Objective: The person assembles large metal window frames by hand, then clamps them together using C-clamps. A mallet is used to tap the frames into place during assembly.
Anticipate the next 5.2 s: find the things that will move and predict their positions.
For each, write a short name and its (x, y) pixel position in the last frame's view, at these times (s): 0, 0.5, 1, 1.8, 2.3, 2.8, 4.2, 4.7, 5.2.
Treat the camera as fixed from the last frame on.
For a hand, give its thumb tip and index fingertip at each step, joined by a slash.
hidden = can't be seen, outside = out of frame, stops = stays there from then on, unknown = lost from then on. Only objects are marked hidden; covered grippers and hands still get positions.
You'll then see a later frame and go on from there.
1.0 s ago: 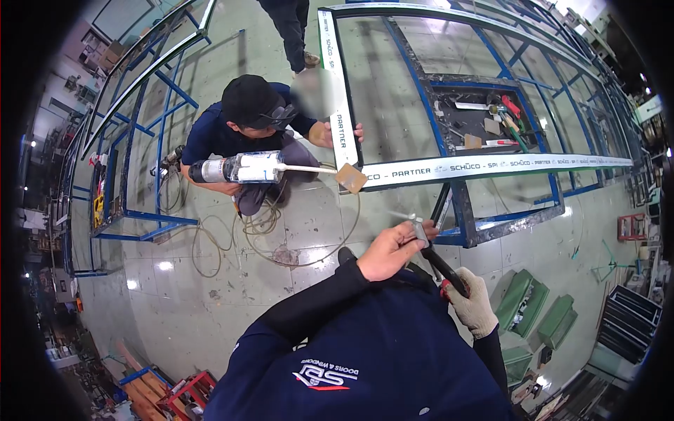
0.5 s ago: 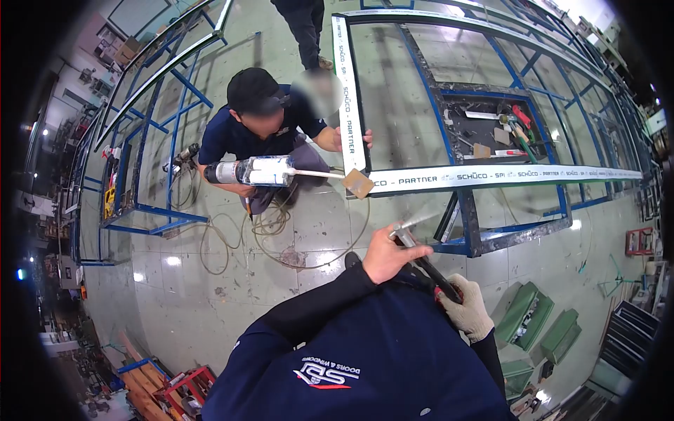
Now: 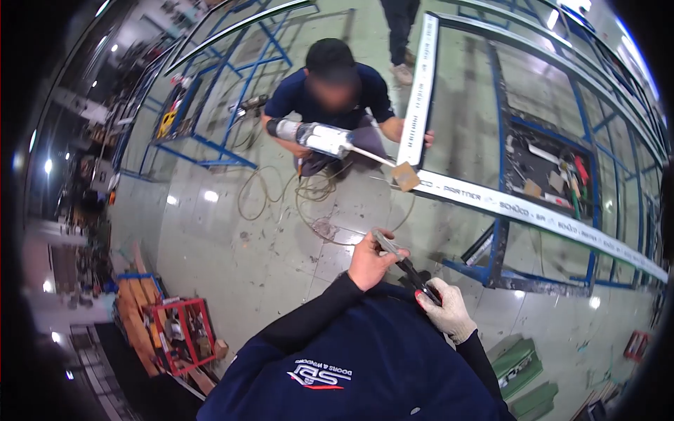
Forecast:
black and red handled cutting tool: (408, 268) (307, 238) (314, 229) (232, 127) hidden hidden hidden hidden (307, 44)
pale rectangular sheet: hidden hidden hidden hidden hidden hidden outside outside (411, 1)
left hand: (398, 251)/(394, 241) (282, 243)/(287, 237) (206, 256)/(209, 258) (198, 134)/(201, 134) (214, 90)/(217, 92) (269, 38)/(274, 40) outside outside outside/(419, 3)
right hand: (418, 296)/(429, 296) (312, 253)/(325, 257) (307, 230)/(321, 241) (228, 130)/(237, 138) (245, 113)/(251, 125) (267, 96)/(266, 98) outside (370, 23)/(365, 29) (309, 37)/(309, 40)

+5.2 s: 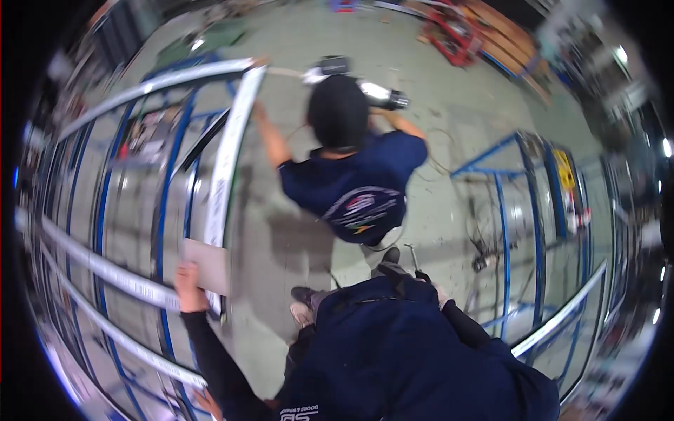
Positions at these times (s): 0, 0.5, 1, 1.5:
black and red handled cutting tool: (419, 272) (485, 262) (479, 179) (467, 120)
pale rectangular sheet: (206, 266) (492, 215) (521, 155) (466, 71)
left hand: (194, 269)/(194, 258) (491, 206)/(487, 206) (517, 145)/(513, 151) (464, 67)/(461, 70)
right hand: (419, 282)/(421, 287) (489, 265)/(481, 271) (499, 208)/(494, 214) (480, 122)/(479, 129)

